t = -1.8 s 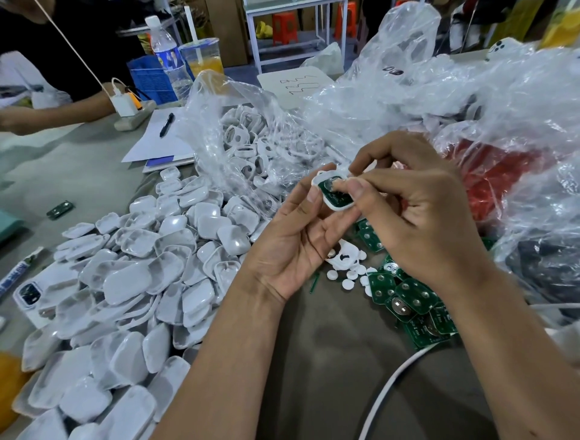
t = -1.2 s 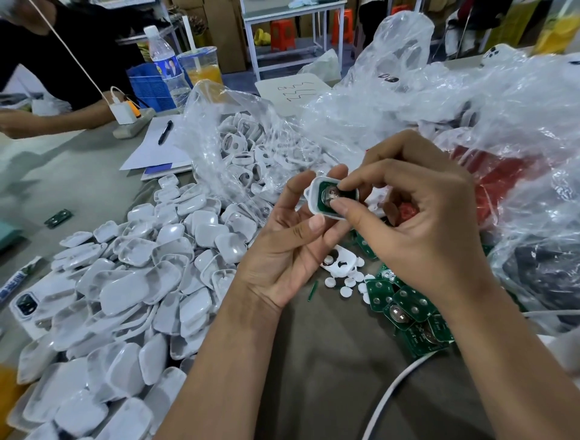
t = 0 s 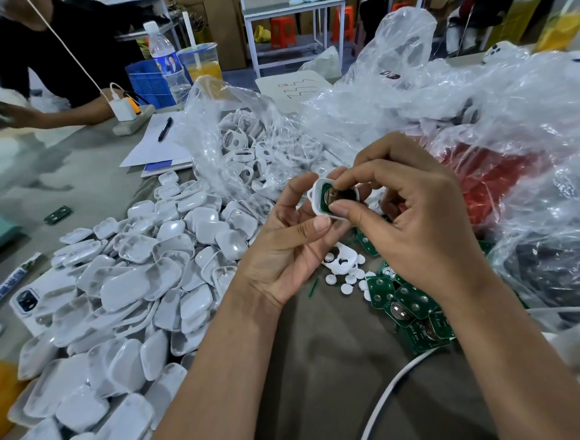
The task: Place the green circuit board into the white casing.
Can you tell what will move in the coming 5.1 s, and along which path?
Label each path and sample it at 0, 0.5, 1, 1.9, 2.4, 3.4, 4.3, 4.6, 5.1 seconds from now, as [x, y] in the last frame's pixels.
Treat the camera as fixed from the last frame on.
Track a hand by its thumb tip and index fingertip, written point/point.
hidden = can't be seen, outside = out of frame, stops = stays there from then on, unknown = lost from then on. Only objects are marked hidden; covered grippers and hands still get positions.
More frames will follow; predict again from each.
green circuit board: [336, 198] [334, 199] [326, 191] [335, 201] [335, 203] [326, 194] [283, 167] [260, 161] [245, 160]
white casing with loop and black window: [333, 198] [331, 199] [326, 188] [333, 199] [333, 202] [326, 195] [284, 170] [261, 164] [247, 163]
white back cover: hidden hidden hidden hidden hidden hidden [295, 267] [288, 261] [300, 229]
left hand: [340, 223]/[326, 177] [338, 222]/[326, 180] [317, 185]/[346, 182] [325, 191]/[354, 194] [330, 192]/[353, 194] [309, 187]/[346, 191] [271, 166]/[302, 162] [243, 163]/[274, 155] [229, 162]/[260, 154]
right hand: [333, 207]/[341, 192] [330, 210]/[339, 199] [354, 180]/[354, 179] [339, 203]/[346, 188] [336, 207]/[344, 196] [349, 181]/[335, 188] [347, 188]/[339, 195] [278, 277]/[288, 250] [295, 242]/[298, 189]

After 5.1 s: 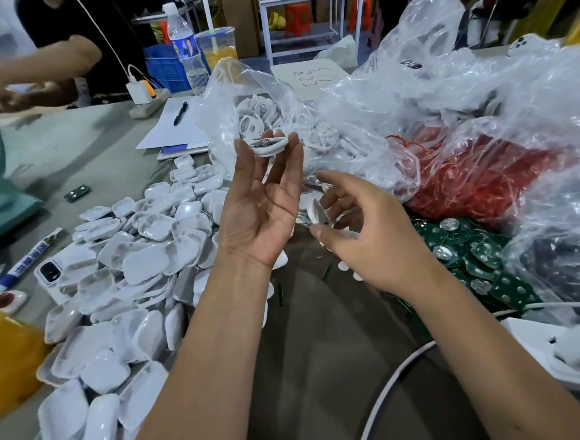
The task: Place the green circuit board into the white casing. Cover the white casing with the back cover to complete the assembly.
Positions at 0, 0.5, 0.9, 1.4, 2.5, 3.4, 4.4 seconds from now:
green circuit board: [266, 142] [266, 143] [333, 169] [355, 178] hidden hidden hidden
white casing with loop and black window: [268, 146] [268, 145] [330, 170] [352, 179] [358, 188] [362, 189] [365, 190]
white back cover: [317, 213] [330, 193] [395, 145] [406, 146] [367, 180] [365, 184] [368, 186]
left hand: [252, 144]/[280, 138] [264, 146]/[279, 138] [347, 194]/[330, 157] [366, 203]/[343, 173] [383, 202]/[353, 178] [381, 207]/[356, 182] [353, 191]/[355, 189]
right hand: [311, 227]/[316, 174] [329, 217]/[331, 173] [397, 167]/[399, 132] [417, 157]/[423, 144] [375, 173]/[384, 157] [365, 182]/[378, 170] [360, 190]/[372, 169]

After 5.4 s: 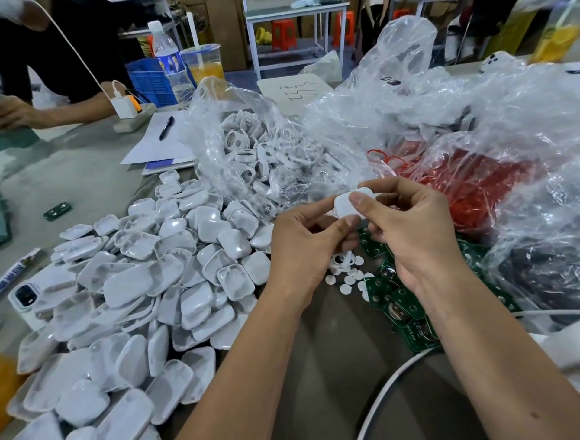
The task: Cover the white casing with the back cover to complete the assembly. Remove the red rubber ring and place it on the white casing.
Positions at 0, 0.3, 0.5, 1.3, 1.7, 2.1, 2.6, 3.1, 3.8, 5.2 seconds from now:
white casing with loop and black window: [353, 204] [347, 207] [343, 205] [342, 208] [339, 212] [341, 210] [340, 197] [338, 206] [344, 212] [368, 205]
white back cover: [354, 202] [348, 205] [344, 203] [342, 207] [340, 210] [341, 208] [338, 198] hidden hidden hidden
left hand: [354, 219]/[353, 201] [345, 216]/[347, 200] [339, 209]/[343, 194] [337, 212]/[334, 201] [336, 218]/[334, 205] [336, 217]/[335, 201] [320, 185]/[329, 186] [326, 189]/[332, 208] [330, 194]/[329, 217] [326, 177]/[351, 221]
right hand: [350, 195]/[361, 187] [355, 194]/[354, 188] [354, 195]/[351, 186] [351, 198]/[349, 193] [346, 203]/[345, 196] [349, 200]/[348, 195] [348, 200]/[346, 207] [347, 184]/[344, 213] [352, 194]/[341, 213] [372, 180]/[354, 191]

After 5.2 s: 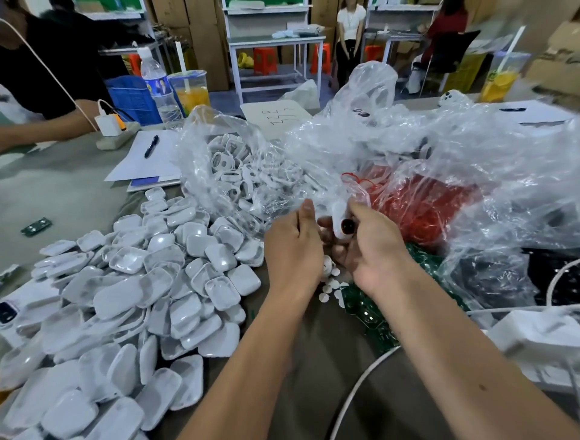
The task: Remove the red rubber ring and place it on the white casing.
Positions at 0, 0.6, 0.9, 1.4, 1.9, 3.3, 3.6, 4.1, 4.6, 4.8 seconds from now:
white casing with loop and black window: [343, 220] [368, 106] [366, 113] [366, 113] [366, 113] hidden hidden hidden hidden hidden
clear plastic bag of white shells: [248, 172] [248, 172] [248, 172] [274, 191] [263, 177] [254, 166] stops
left hand: [305, 195]/[328, 234] [343, 102]/[346, 108] [343, 114]/[348, 113] [251, 169]/[256, 171] [241, 207]/[245, 197] [290, 180]/[284, 210] [387, 143]/[406, 173] unknown
right hand: [346, 198]/[330, 208] [378, 102]/[373, 101] [374, 94]/[383, 86] [277, 174]/[269, 177] [286, 206]/[307, 201] [307, 235]/[309, 227] [399, 189]/[400, 193] [525, 276]/[530, 259] [508, 233]/[522, 240] [510, 193]/[540, 211]

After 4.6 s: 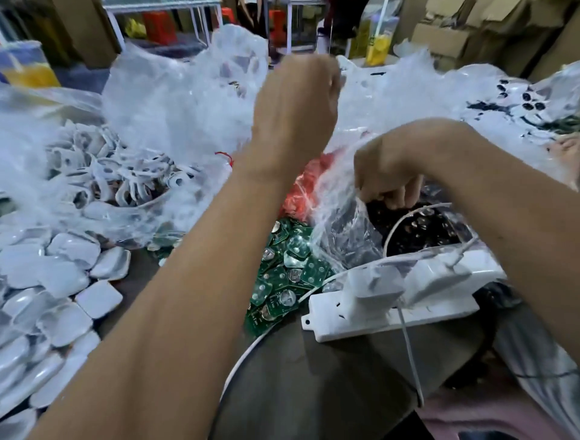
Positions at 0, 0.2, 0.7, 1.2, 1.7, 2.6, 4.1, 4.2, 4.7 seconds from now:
white casing shell with cutouts: hidden hidden hidden [201, 142] [95, 237] [118, 241] [134, 236] [134, 236] [129, 223]
red rubber ring: hidden hidden hidden [235, 129] [146, 217] [164, 229] [168, 231] [170, 230] [189, 226]
left hand: [344, 65]/[334, 80] [299, 149]/[304, 148] [305, 166]/[304, 171] [237, 151]/[237, 152] [91, 200]/[128, 222] [163, 241]/[162, 235] [160, 231]/[167, 220] [163, 226]/[165, 218] [148, 205]/[155, 225]
right hand: [365, 195]/[377, 200] [352, 159]/[370, 174] [327, 113]/[306, 125] [235, 116]/[241, 126] [158, 216]/[153, 224] [169, 229]/[171, 229] [173, 241]/[166, 237] [175, 239]/[168, 231] [187, 222]/[186, 222]

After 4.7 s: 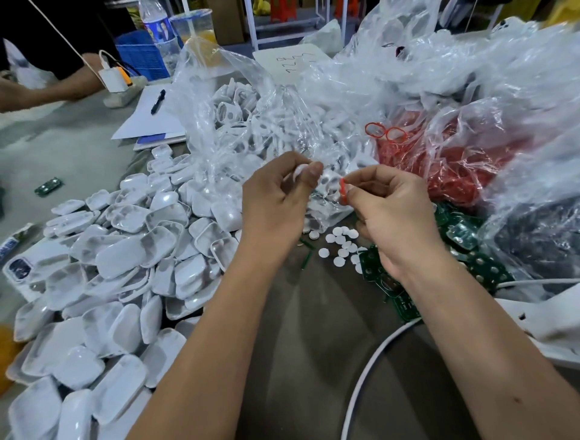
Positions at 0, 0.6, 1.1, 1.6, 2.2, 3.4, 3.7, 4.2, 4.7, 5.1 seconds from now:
white casing shell with cutouts: [302, 173] [329, 188] [331, 188] [333, 187] [336, 185] [291, 185] [287, 189] [296, 189] [301, 185] [296, 187]
red rubber ring: [343, 189] [351, 184] [340, 188] [343, 188] [346, 185] [304, 260] [303, 219] [333, 178] [333, 167] [344, 171]
left hand: [315, 160]/[315, 182] [319, 186]/[320, 192] [326, 193]/[330, 198] [328, 189]/[333, 203] [344, 192]/[334, 204] [274, 178]/[283, 179] [274, 181]/[298, 165] [325, 184]/[326, 186] [330, 176]/[332, 178] [321, 173]/[324, 178]
right hand: [340, 185]/[342, 183] [350, 178]/[347, 172] [349, 180]/[343, 172] [351, 182]/[345, 179] [359, 186]/[349, 182] [298, 274]/[311, 256] [309, 226]/[315, 229] [333, 188]/[337, 177] [339, 177]/[339, 180] [353, 169]/[346, 178]

